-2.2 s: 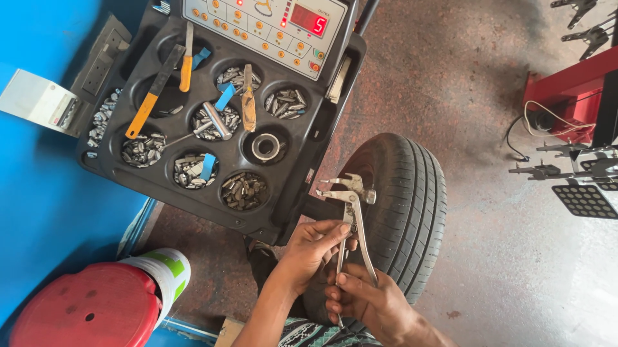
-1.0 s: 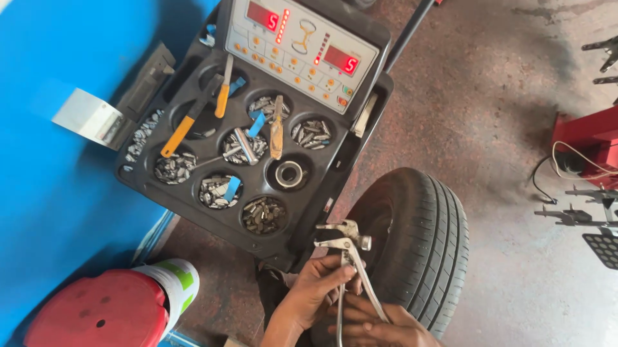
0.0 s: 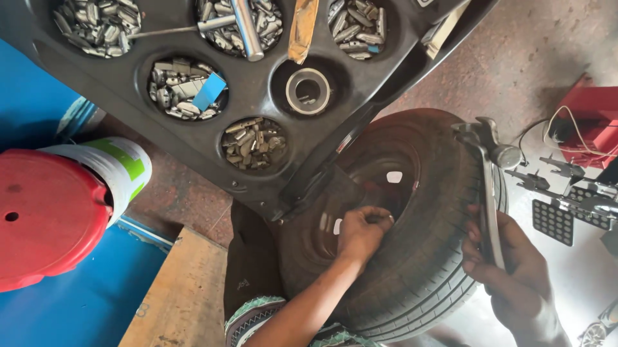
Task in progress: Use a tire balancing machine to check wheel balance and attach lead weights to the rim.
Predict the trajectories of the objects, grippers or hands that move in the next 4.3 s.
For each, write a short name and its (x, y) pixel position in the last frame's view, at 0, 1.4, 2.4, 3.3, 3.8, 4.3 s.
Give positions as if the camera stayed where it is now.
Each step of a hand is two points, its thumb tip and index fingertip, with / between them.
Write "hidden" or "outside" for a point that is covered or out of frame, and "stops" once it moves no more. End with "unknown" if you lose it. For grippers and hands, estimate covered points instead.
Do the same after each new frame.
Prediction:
metal wheel weight pliers: (488, 178) (395, 177) (401, 192) (320, 189) outside outside
left hand: (390, 220)/(389, 214) (380, 223)/(365, 221) (360, 228)/(353, 222) (362, 207)/(353, 188) (272, 20)/outside (326, 41)/outside
right hand: (477, 274)/(474, 213) (429, 175)/(394, 176) (436, 201)/(400, 192) (360, 298)/(369, 225) (406, 274)/(448, 258) outside

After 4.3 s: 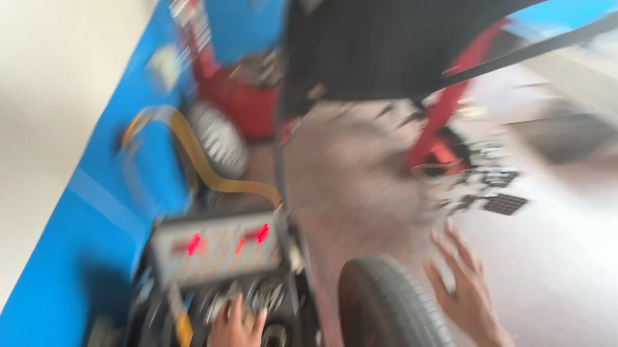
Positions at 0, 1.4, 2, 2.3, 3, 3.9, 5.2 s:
dark grey balancer hood: (386, 46) (561, 178) (549, 256) (580, 317) (538, 325) (533, 319) (537, 322)
left hand: (262, 310)/(240, 291) (533, 258)/(539, 170) (473, 268)/(474, 196) outside/(521, 335) outside outside outside
right hand: (430, 267)/(438, 237) outside outside outside outside outside outside

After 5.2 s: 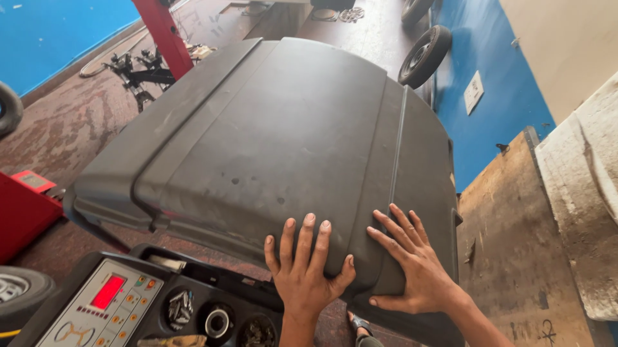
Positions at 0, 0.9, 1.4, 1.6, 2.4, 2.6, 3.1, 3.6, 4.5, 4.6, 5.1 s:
dark grey balancer hood: (285, 159) (308, 160) (301, 161) (304, 162) (312, 168) (323, 157) (321, 160) (321, 160) (303, 178) (304, 178) (305, 120)
left hand: (348, 253)/(327, 226) (358, 250)/(334, 222) (362, 250)/(337, 220) (363, 251)/(338, 221) (365, 247)/(342, 215) (369, 242)/(345, 210) (362, 243)/(340, 213) (365, 242)/(343, 212) (364, 245)/(340, 213) (361, 241)/(337, 210) (373, 243)/(346, 217)
right hand: (369, 299)/(369, 227) (387, 267)/(389, 221) (391, 262)/(399, 216) (394, 261)/(400, 213) (433, 240)/(427, 224) (463, 222)/(461, 228) (468, 225)/(466, 228) (462, 225)/(466, 235) (419, 240)/(409, 220) (413, 241)/(407, 213) (431, 201)/(432, 174)

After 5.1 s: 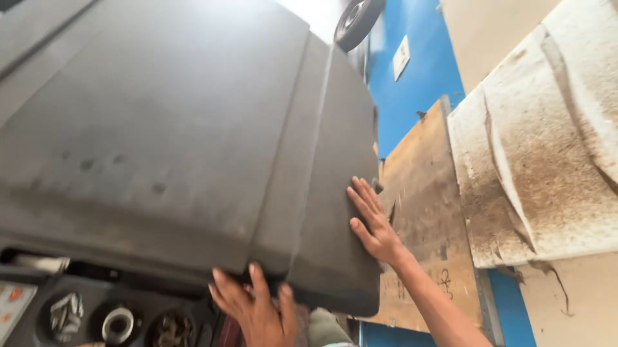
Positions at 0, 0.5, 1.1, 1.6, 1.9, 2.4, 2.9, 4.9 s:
dark grey balancer hood: (188, 145) (218, 149) (211, 154) (117, 145) (142, 134) (104, 90) (25, 46) hidden
left hand: (293, 285)/(257, 263) (353, 283)/(334, 255) (358, 289)/(336, 251) (298, 279)/(263, 257) (274, 295)/(260, 272) (203, 304)/(184, 285) (163, 272)/(82, 248) outside
right hand: (353, 218)/(351, 188) (369, 239)/(356, 222) (350, 250)/(337, 241) (288, 253)/(273, 241) (293, 260)/(266, 245) (249, 230)/(219, 217) (185, 192)/(149, 178) outside

